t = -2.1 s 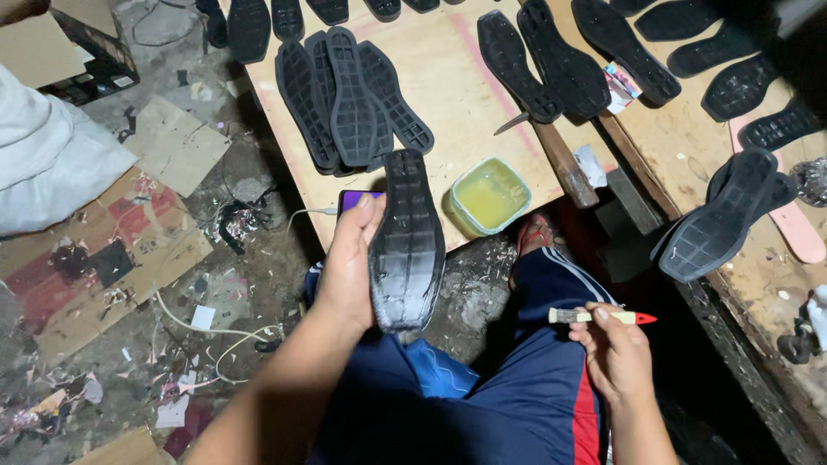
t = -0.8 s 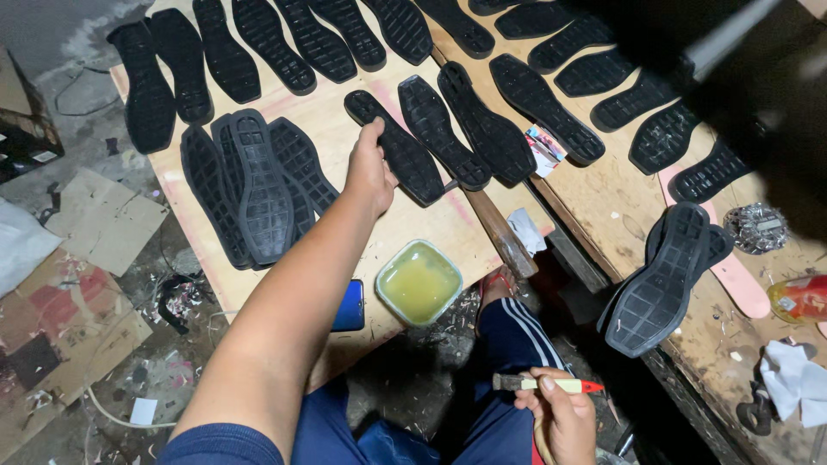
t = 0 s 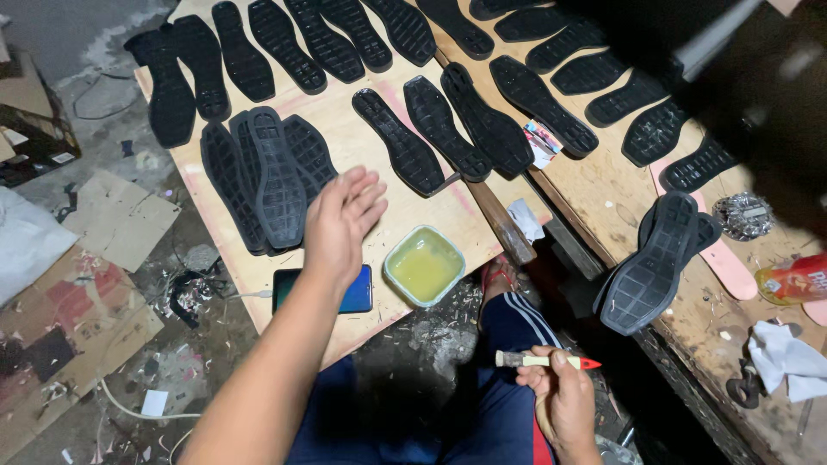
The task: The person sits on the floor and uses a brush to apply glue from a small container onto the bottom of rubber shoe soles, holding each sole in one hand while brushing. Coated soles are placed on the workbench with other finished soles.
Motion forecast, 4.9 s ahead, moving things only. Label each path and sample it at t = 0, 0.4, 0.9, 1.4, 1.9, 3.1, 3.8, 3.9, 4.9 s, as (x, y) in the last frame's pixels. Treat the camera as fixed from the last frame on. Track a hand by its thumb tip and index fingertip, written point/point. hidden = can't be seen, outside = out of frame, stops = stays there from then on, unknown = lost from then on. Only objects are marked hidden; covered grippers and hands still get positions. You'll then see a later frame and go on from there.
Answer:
black rubber shoe sole: (653, 265) (653, 265) (653, 265) (653, 265) (668, 257) outside outside outside outside
glue brush with red-tipped cream handle: (548, 360) (556, 349) (607, 359) (622, 345) (675, 337) (458, 252) (481, 278) (506, 272) (446, 407)
left hand: (338, 182)/(360, 177) (313, 394)/(334, 395) (303, 441)/(325, 438) (293, 427)/(316, 424) (299, 428)/(321, 421) (253, 451)/(331, 404) (271, 458)/(336, 380) (280, 453)/(347, 381) outside/(364, 363)
right hand: (561, 355)/(536, 352) (569, 345)/(552, 335) (626, 343)/(628, 325) (625, 307)/(637, 311) (656, 294)/(687, 295) (449, 262)/(455, 245) (487, 272)/(480, 264) (513, 263)/(499, 259) (416, 403)/(427, 384)

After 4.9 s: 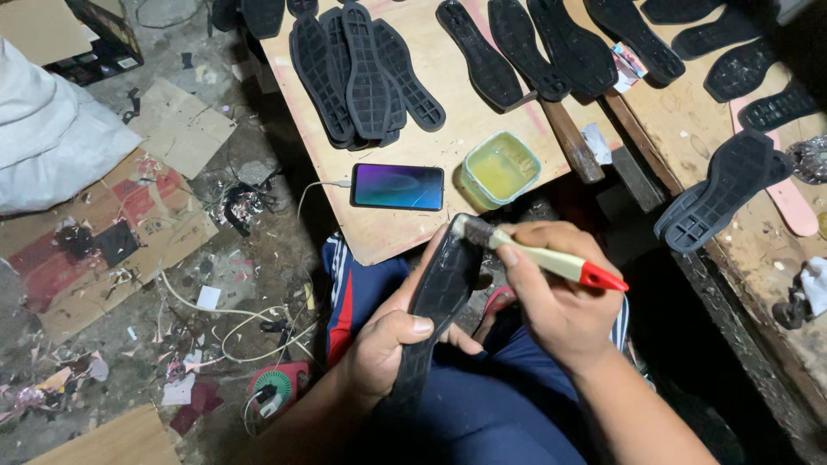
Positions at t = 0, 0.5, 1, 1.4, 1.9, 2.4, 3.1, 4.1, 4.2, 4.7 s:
black rubber shoe sole: (432, 310) (428, 311) (427, 309) (421, 306) (380, 309) (398, 297) (404, 296) (406, 289) (404, 285) (417, 293)
glue brush with red-tipped cream handle: (540, 256) (556, 259) (561, 241) (555, 239) (518, 168) (559, 192) (530, 291) (535, 266) (517, 300) (526, 287)
left hand: (419, 324)/(454, 229) (412, 323)/(447, 234) (399, 311)/(439, 231) (397, 309)/(430, 232) (342, 283)/(388, 242) (365, 319)/(402, 232) (375, 316)/(410, 227) (380, 297)/(422, 228) (377, 295)/(419, 224) (388, 321)/(430, 233)
right hand: (510, 253)/(526, 235) (522, 243)/(540, 231) (528, 246)/(538, 232) (530, 241)/(532, 228) (503, 174)/(514, 163) (548, 191)/(544, 189) (506, 292)/(508, 283) (507, 276)/(507, 260) (494, 299)/(493, 285) (496, 284)/(501, 267)

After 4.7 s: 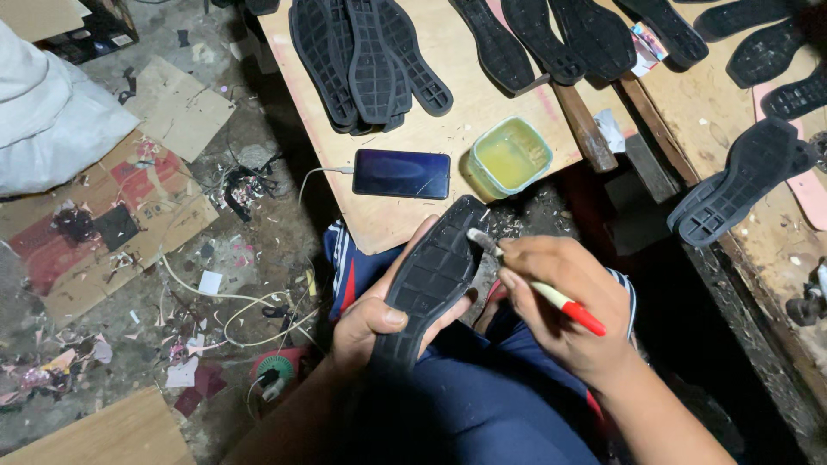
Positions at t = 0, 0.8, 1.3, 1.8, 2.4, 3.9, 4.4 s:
black rubber shoe sole: (423, 287) (419, 267) (396, 273) (392, 258) (440, 253) (456, 227) (431, 231)
glue brush with red-tipped cream handle: (536, 283) (537, 278) (570, 175) (540, 144) (531, 279) (542, 299) (559, 297)
left hand: (392, 317)/(436, 223) (394, 279)/(419, 186) (357, 245)/(407, 211) (366, 275)/(411, 227) (413, 268)/(453, 241) (427, 252)/(452, 190) (416, 231)/(450, 191)
right hand: (505, 279)/(511, 262) (503, 277)/(507, 263) (551, 181)/(558, 163) (526, 158)/(534, 144) (519, 290)/(514, 277) (518, 312)/(517, 296) (542, 293)/(528, 264)

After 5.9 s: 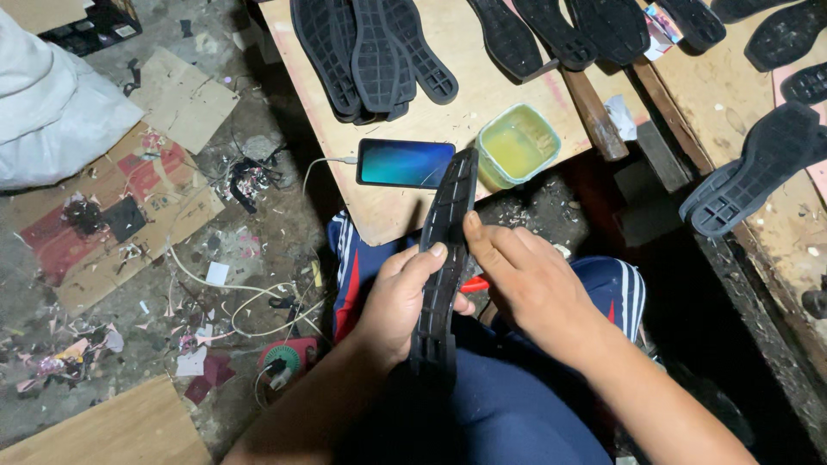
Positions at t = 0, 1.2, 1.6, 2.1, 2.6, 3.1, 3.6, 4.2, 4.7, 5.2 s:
black rubber shoe sole: (443, 258) (438, 241) (437, 238) (432, 233) (422, 232) (421, 202) (400, 198) (421, 211) (414, 230) (384, 243)
glue brush with red-tipped cream handle: (491, 280) (540, 316) (513, 333) (482, 345) (548, 351) (505, 350) (473, 373) (492, 329) (561, 278) (594, 192)
left hand: (438, 247)/(458, 255) (422, 232)/(440, 257) (427, 236)/(447, 238) (426, 232)/(438, 220) (412, 225)/(426, 238) (387, 221)/(436, 180) (390, 206)/(414, 164) (402, 236)/(410, 167) (386, 267)/(418, 188) (356, 274)/(399, 208)
right hand: (486, 290)/(466, 213) (499, 320)/(504, 237) (477, 349)/(503, 227) (465, 349)/(455, 266) (499, 349)/(549, 253) (449, 358)/(493, 267) (456, 362)/(421, 306) (473, 334)/(438, 283) (557, 263)/(539, 251) (597, 187)/(580, 183)

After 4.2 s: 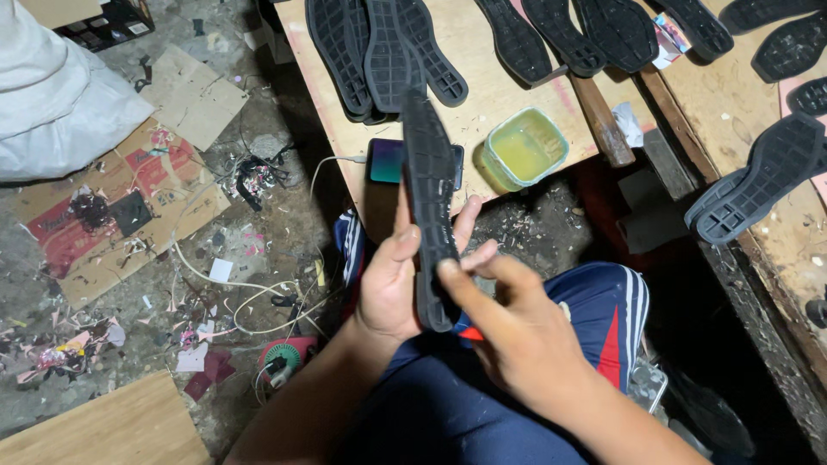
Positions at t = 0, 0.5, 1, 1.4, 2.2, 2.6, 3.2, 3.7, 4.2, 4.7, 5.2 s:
black rubber shoe sole: (430, 209) (424, 227) (393, 239) (400, 240) (420, 213) (454, 201) (453, 179) (484, 202) (491, 199) (470, 188) (493, 219)
glue brush with red-tipped cream handle: (498, 328) (567, 279) (601, 196) (568, 151) (569, 182) (574, 302) (572, 351) (554, 327) (542, 343) (581, 362) (568, 301)
left hand: (412, 233)/(420, 166) (396, 263)/(428, 186) (365, 269)/(409, 206) (380, 271)/(414, 207) (403, 242)/(420, 171) (435, 227)/(448, 153) (439, 213)/(442, 124) (466, 214)/(480, 136) (470, 208)/(488, 135) (446, 192)/(468, 121) (451, 211)/(489, 158)
right hand: (479, 332)/(445, 281) (564, 264)/(545, 252) (604, 191)/(588, 187) (555, 158)/(562, 144) (559, 185)/(558, 175) (545, 314)/(544, 296) (529, 344)/(530, 329) (529, 332)/(531, 309) (521, 358)/(513, 340) (539, 355)/(539, 346) (528, 303)/(537, 287)

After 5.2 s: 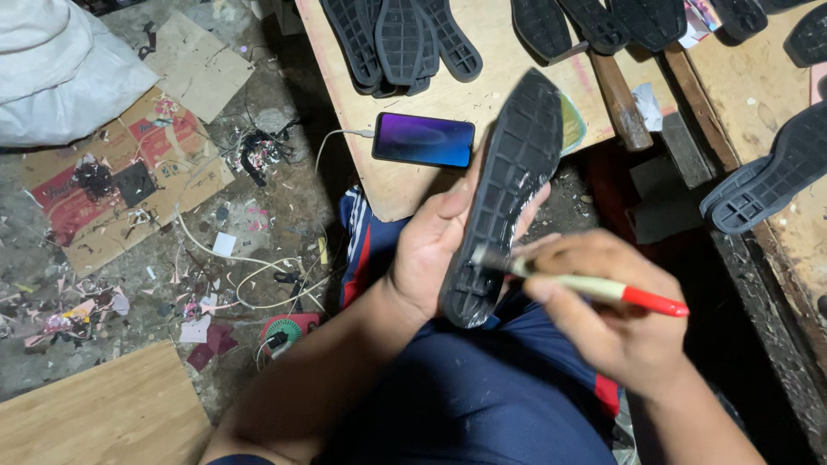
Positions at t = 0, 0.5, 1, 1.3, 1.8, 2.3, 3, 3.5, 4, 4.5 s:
black rubber shoe sole: (504, 198) (495, 218) (427, 207) (423, 214) (443, 221) (475, 223) (476, 231) (475, 248) (472, 260) (463, 252)
glue brush with red-tipped cream handle: (579, 283) (556, 255) (575, 124) (561, 120) (609, 164) (556, 207) (535, 293) (643, 200) (642, 181) (655, 181)
left hand: (461, 187)/(502, 135) (419, 179)/(501, 165) (324, 177)/(453, 145) (331, 190)/(440, 161) (371, 191)/(436, 144) (407, 196)/(471, 144) (391, 190)/(481, 154) (386, 202)/(493, 183) (389, 223)/(489, 197) (365, 219)/(468, 198)
right hand: (536, 284)/(547, 268) (520, 258)/(528, 243) (564, 128)/(571, 120) (545, 127)/(555, 119) (616, 147)/(598, 152) (538, 207)/(539, 196) (506, 295)/(513, 279) (611, 192)/(626, 180) (611, 174)/(618, 171) (633, 172)/(635, 175)

